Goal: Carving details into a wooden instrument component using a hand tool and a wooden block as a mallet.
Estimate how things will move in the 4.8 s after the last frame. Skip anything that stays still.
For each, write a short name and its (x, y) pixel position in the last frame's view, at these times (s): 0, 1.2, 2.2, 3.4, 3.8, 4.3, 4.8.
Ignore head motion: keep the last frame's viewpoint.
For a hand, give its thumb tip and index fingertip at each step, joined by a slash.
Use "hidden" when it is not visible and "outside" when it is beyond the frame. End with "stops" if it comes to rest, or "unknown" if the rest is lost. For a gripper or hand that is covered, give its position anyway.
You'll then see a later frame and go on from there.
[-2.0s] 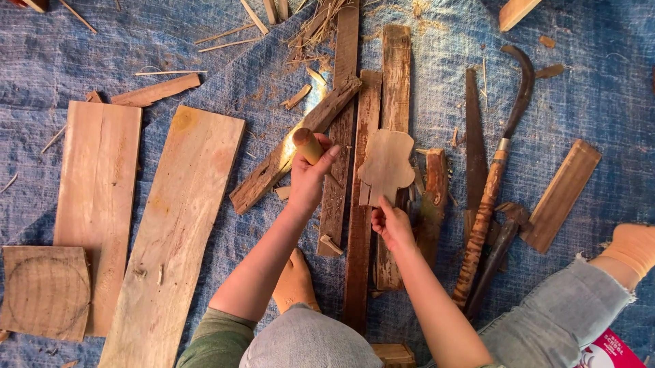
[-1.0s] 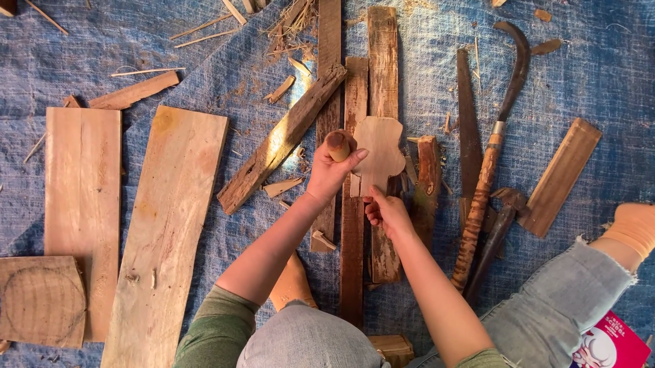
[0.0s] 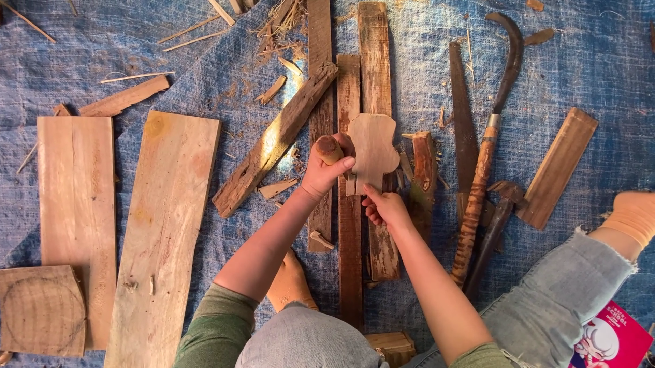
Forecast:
wooden-handled chisel: (333, 156) (365, 158) (367, 165) (370, 164) (370, 165) (366, 164) (363, 162)
rough wooden branch mallet: (423, 186) (422, 210) (438, 178) (514, 145) (484, 170) (399, 184) (394, 168)
flat curvy carved wood piece: (372, 151) (364, 179) stops
left hand: (357, 158)/(349, 158) (386, 167)/(375, 167) (383, 172)/(377, 170) (385, 173)/(380, 170) (385, 173)/(380, 172) (383, 174)/(379, 169) (379, 174)/(373, 168)
right hand: (364, 186)/(365, 204) (413, 218)/(412, 222) (441, 230)/(474, 205) (462, 212)/(479, 217) (454, 217)/(462, 217) (421, 220)/(441, 189) (438, 210)/(450, 171)

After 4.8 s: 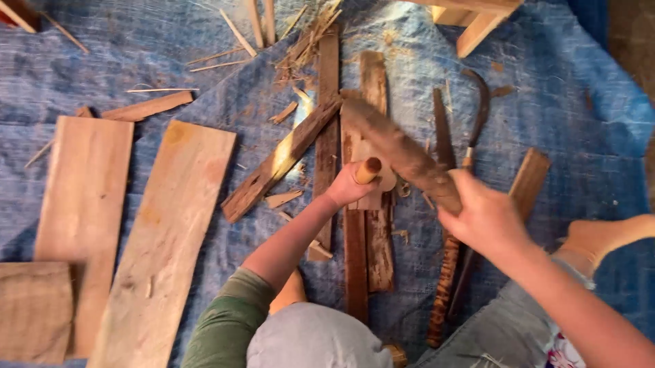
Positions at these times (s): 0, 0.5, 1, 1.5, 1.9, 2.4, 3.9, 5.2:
wooden-handled chisel: (364, 174) (370, 175) (371, 175) (367, 181) (341, 183) (290, 219) (353, 155) (364, 155)
rough wooden branch mallet: (409, 162) (433, 153) (482, 128) (509, 117) (420, 174) (382, 189) (388, 186) (415, 178)
left hand: (378, 184)/(374, 179) (380, 186)/(379, 181) (382, 188)/(380, 182) (381, 190)/(376, 186) (363, 192)/(359, 187) (308, 210)/(299, 218) (378, 162)/(357, 161) (385, 161)/(366, 167)
right hand: (437, 211)/(447, 176) (468, 209)/(480, 174) (490, 205)/(519, 177) (482, 202)/(520, 171) (411, 225)/(434, 203) (387, 225)/(401, 210) (385, 223)/(400, 210) (405, 211)/(417, 207)

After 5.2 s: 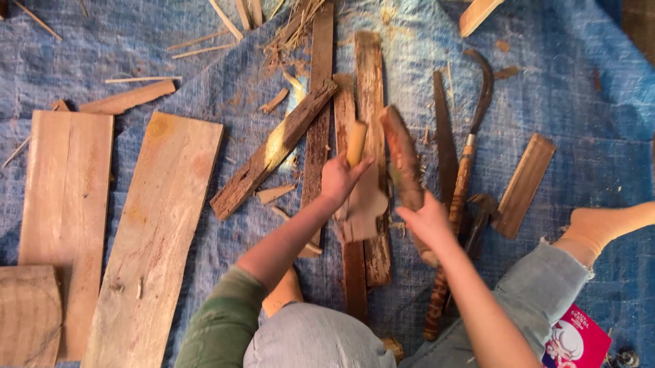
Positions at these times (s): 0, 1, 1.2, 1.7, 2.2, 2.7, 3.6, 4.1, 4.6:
wooden-handled chisel: (354, 155) (356, 156) (351, 153) (353, 148) (359, 147) (362, 150) (369, 151) (372, 157) (370, 156)
rough wooden branch mallet: (407, 179) (374, 209) (373, 204) (374, 195) (374, 200) (478, 123) (487, 145) (614, 190) outside
flat curvy carved wood piece: (363, 204) (378, 183) stops
left hand: (375, 163)/(356, 168) (378, 158)/(369, 150) (377, 154)/(367, 144) (377, 148)/(366, 144) (382, 152)/(373, 139) (381, 152)/(377, 139) (381, 156)/(383, 141) (385, 159)/(386, 145) (381, 163)/(383, 146)
right hand: (396, 213)/(409, 208) (366, 241)/(384, 222) (364, 227)/(379, 214) (367, 223)/(377, 207) (366, 225)/(378, 208) (462, 185)/(486, 165) (480, 208)/(485, 181) outside/(644, 155) outside

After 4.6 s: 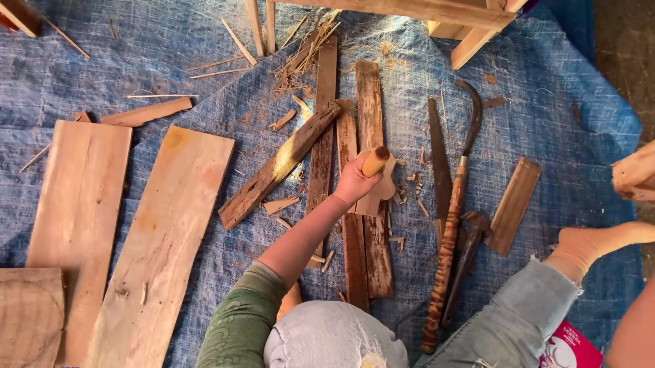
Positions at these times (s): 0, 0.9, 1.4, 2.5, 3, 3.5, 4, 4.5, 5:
wooden-handled chisel: (372, 167) (372, 173) (372, 171) (294, 185) (311, 161) (354, 134) (328, 148) (331, 150) (327, 140)
rough wooden branch mallet: (637, 174) (425, 154) (428, 158) (391, 220) stops
flat curvy carved wood piece: (377, 185) (377, 185) (377, 185) (371, 176) (361, 172) (361, 172) (361, 172) (363, 159) (364, 159)
left hand: (382, 173)/(384, 157) (381, 179)/(385, 165) (377, 184)/(373, 171) (319, 178)/(316, 183) (341, 174)/(327, 170) (375, 157)/(357, 145) (346, 166)/(338, 158) (349, 164)/(348, 152) (349, 153)/(335, 143)
right hand: (653, 238)/(644, 208) (449, 212)/(468, 184) (420, 221)/(439, 205) (352, 212)/(363, 190) unknown

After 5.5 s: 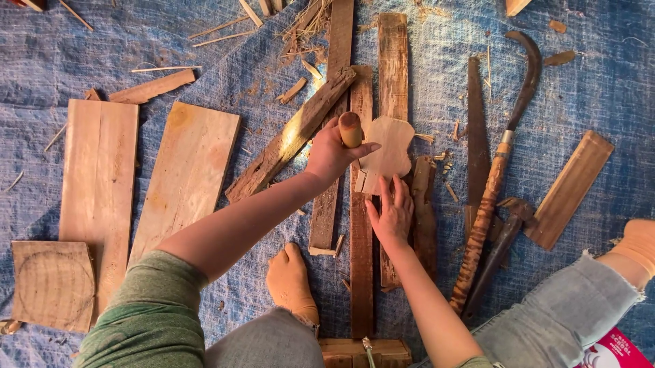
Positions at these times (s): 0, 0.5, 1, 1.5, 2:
wooden-handled chisel: (352, 136) (351, 132) (369, 126) (378, 140) (375, 138)
left hand: (378, 148)/(360, 140) (368, 151)/(357, 139) (375, 149)/(366, 134) (381, 160)/(375, 141) (375, 157)/(374, 137)

